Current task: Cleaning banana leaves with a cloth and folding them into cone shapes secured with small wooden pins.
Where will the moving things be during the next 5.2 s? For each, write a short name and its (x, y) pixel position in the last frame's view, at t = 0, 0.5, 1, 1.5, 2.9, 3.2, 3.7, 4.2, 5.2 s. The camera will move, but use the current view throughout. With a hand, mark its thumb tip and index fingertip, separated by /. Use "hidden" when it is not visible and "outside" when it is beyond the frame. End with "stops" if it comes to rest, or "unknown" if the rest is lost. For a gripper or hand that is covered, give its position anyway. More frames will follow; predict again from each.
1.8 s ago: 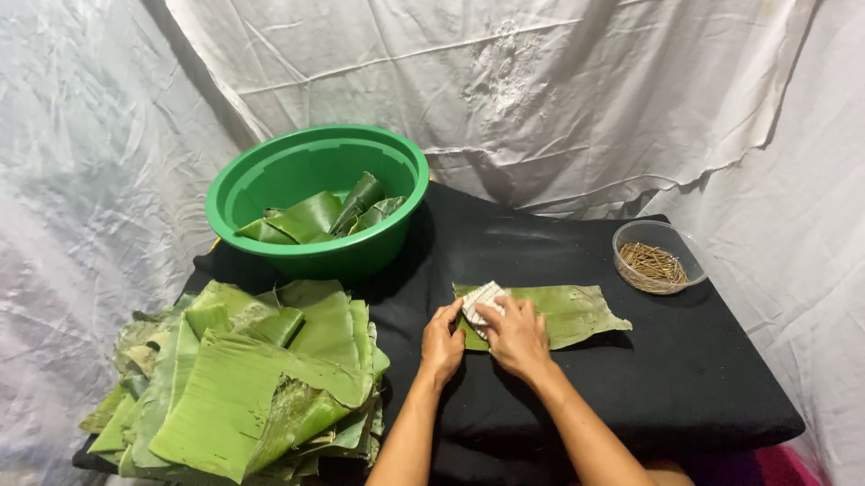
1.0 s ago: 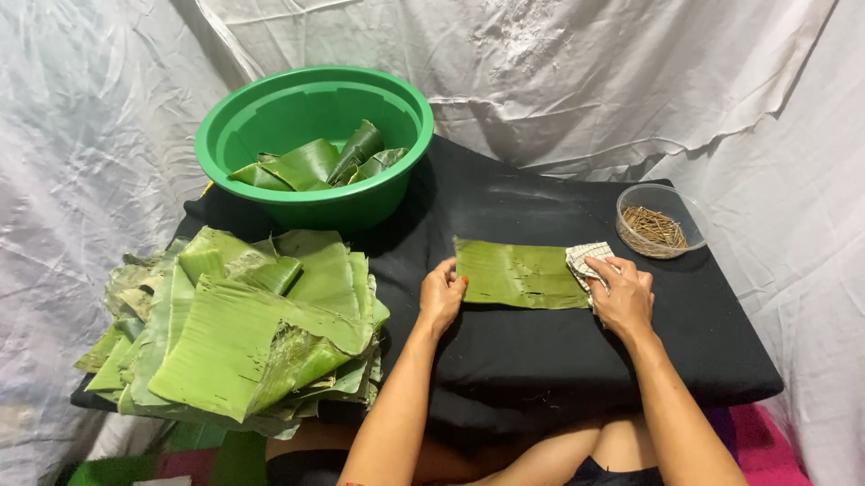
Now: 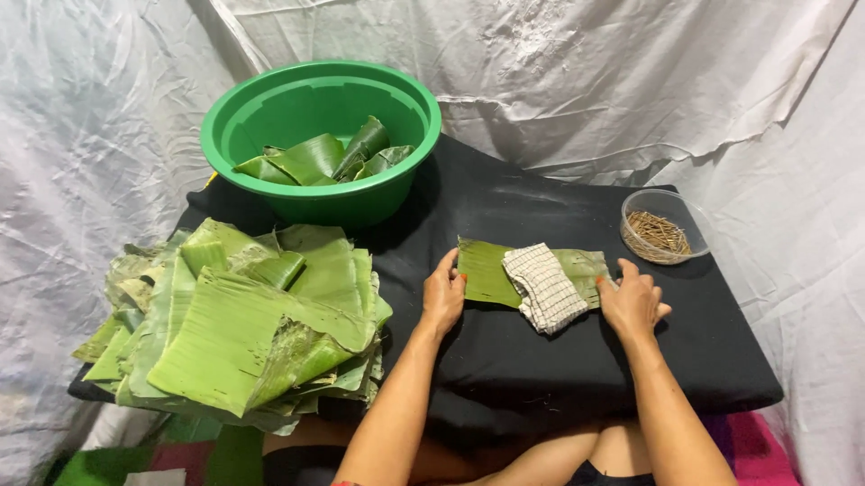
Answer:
white checkered cloth: (545, 286) (549, 284) (577, 263) (497, 259) (563, 268) (486, 260) (579, 269) (476, 259) (530, 261)
banana leaf strip: (508, 274) (580, 274) (536, 271) (543, 277) (524, 271) (538, 275) (534, 270) (539, 274) (560, 273)
left hand: (461, 280)/(459, 251) (537, 295)/(531, 261) (591, 289)/(599, 286) (505, 281)/(510, 282) (570, 292)/(573, 294) (496, 285)/(499, 286) (586, 294)/(588, 296) (482, 285)/(487, 286) (533, 287)/(541, 283)
right hand: (599, 280)/(618, 263) (616, 293)/(614, 270) (621, 294)/(618, 269) stops

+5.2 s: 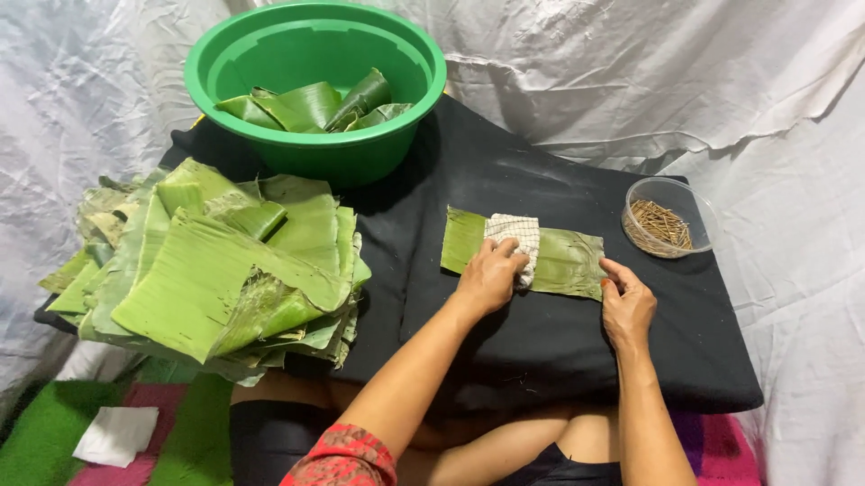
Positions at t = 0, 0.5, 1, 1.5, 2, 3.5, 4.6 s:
white checkered cloth: (515, 242) (503, 252) (498, 243) (613, 262) (620, 310) (553, 237) (482, 271)
banana leaf strip: (545, 258) (541, 260) (543, 252) (520, 253) (525, 235) (507, 267) (522, 255)
left hand: (513, 268)/(523, 265) (450, 250)/(453, 222) (446, 250)/(453, 229) (439, 249)/(451, 223) (437, 242)/(427, 192) (433, 256)/(447, 220) (438, 252)/(456, 233)
right hand: (606, 286)/(603, 261) (601, 282)/(596, 260) (472, 274)/(487, 244) (605, 291)/(607, 266) (597, 252)/(616, 231) (568, 276)/(556, 244) (509, 301)/(483, 291)

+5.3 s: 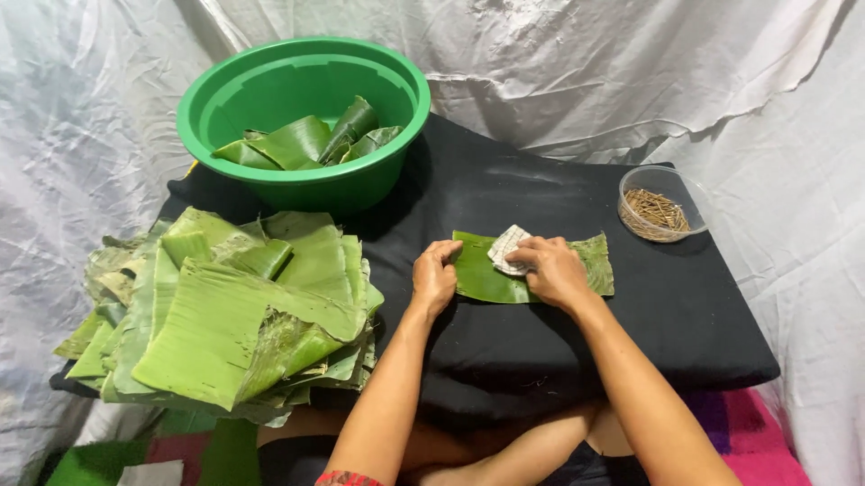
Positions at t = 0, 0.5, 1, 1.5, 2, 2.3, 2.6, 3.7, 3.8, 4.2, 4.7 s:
white checkered cloth: (511, 250) (521, 262) (580, 277) (491, 244) (556, 247) (530, 276) (604, 265) (565, 238) (529, 239) (556, 243) (575, 264)
banana leaf strip: (511, 279) (494, 267) (527, 266) (560, 263) (525, 271) (514, 259) (531, 268) (529, 270) (520, 274) (524, 269) (527, 268)
right hand: (534, 273)/(512, 262) (553, 284)/(526, 276) (612, 303)/(584, 293) (513, 268)/(488, 254) (578, 274)/(555, 260) (562, 298)/(534, 294) (629, 292)/(604, 280) (581, 268)/(562, 249) (547, 269)/(527, 250) (571, 272)/(552, 254) (620, 250)/(616, 238)

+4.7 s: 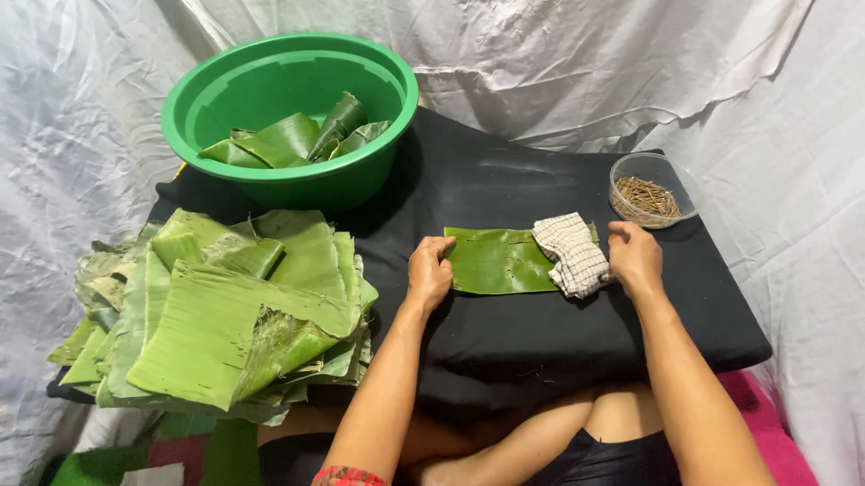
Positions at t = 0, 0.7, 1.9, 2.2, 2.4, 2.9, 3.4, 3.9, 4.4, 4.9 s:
white checkered cloth: (572, 254) (572, 254) (466, 246) (536, 245) (556, 253) (498, 246) (453, 250) (553, 258) (502, 246) (454, 247)
banana leaf strip: (520, 261) (519, 261) (530, 258) (567, 253) (511, 253) (532, 258) (526, 259) (509, 250) (536, 261) (526, 259)
left hand: (444, 264)/(456, 241) (447, 266)/(458, 242) (465, 275)/(473, 272) (542, 250)/(527, 237) (543, 282)/(560, 274) (486, 264)/(503, 262) (447, 273)/(458, 272) (541, 281)/(554, 278) (492, 266)/(504, 263) (450, 265)/(459, 266)
right hand: (614, 239)/(609, 227) (589, 249)/(593, 230) (600, 258)/(593, 234) stops

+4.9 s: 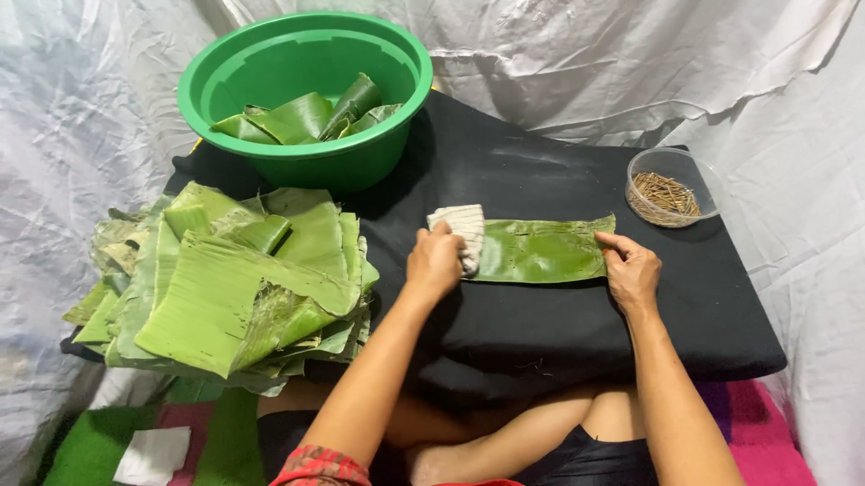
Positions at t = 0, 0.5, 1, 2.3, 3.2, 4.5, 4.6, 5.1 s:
white checkered cloth: (459, 235) (546, 244) (524, 241) (536, 250) (626, 246) (635, 260) stops
banana leaf strip: (531, 251) (503, 241) (557, 252) (498, 250) (508, 245) (539, 224) (522, 235) (506, 231)
left hand: (454, 253)/(462, 254) (542, 264)/(548, 266) (516, 258)/(525, 261) (455, 251)/(445, 221) (434, 242)/(420, 210) (456, 255)/(479, 237) (463, 249)/(478, 235) (470, 252)/(477, 229)
right hand: (609, 255)/(598, 235) (608, 256)/(596, 235) (604, 256)/(594, 237) (598, 246)/(600, 233) (621, 276)/(624, 248) (569, 226)/(566, 204) (567, 228)/(569, 208) (554, 222)/(560, 204)

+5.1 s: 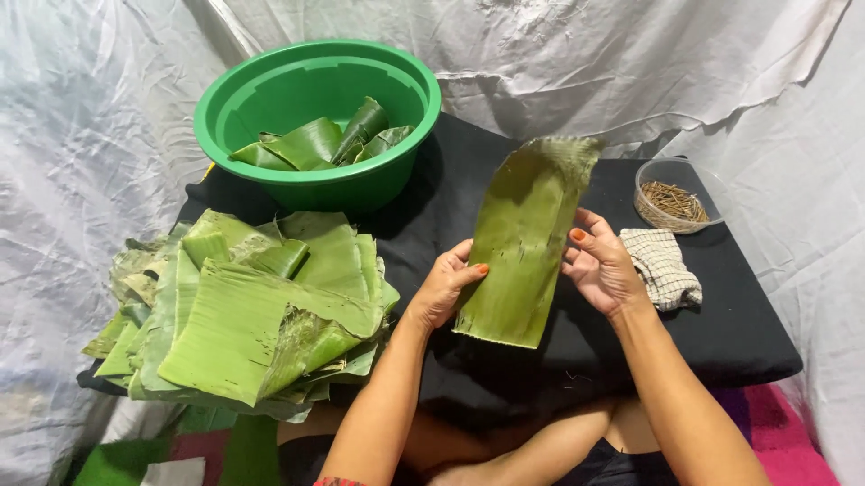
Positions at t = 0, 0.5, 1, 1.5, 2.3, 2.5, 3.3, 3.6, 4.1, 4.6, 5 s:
banana leaf strip: (524, 243) (522, 277) (517, 264) (521, 262) (526, 275) (528, 276) (532, 290) (530, 284) (517, 281) (527, 283) (524, 268)
left hand: (491, 265)/(495, 243) (486, 269)/(495, 248) (476, 264)/(495, 239) (488, 278)/(500, 238) (493, 274)/(500, 260) (499, 279)/(503, 255) (486, 275)/(497, 261) (490, 279)/(492, 253) (482, 270)/(485, 252) (491, 276)/(485, 262) (494, 277)/(492, 250)
right hand: (571, 233)/(575, 215) (575, 246)/(582, 240) (561, 256)/(562, 249) (558, 255)/(561, 235) (554, 257)/(570, 236) (550, 258)/(577, 232) (554, 278)/(556, 261) (565, 256)/(554, 234) (567, 285)/(547, 256) (575, 268)/(555, 236) (554, 262)/(552, 253)

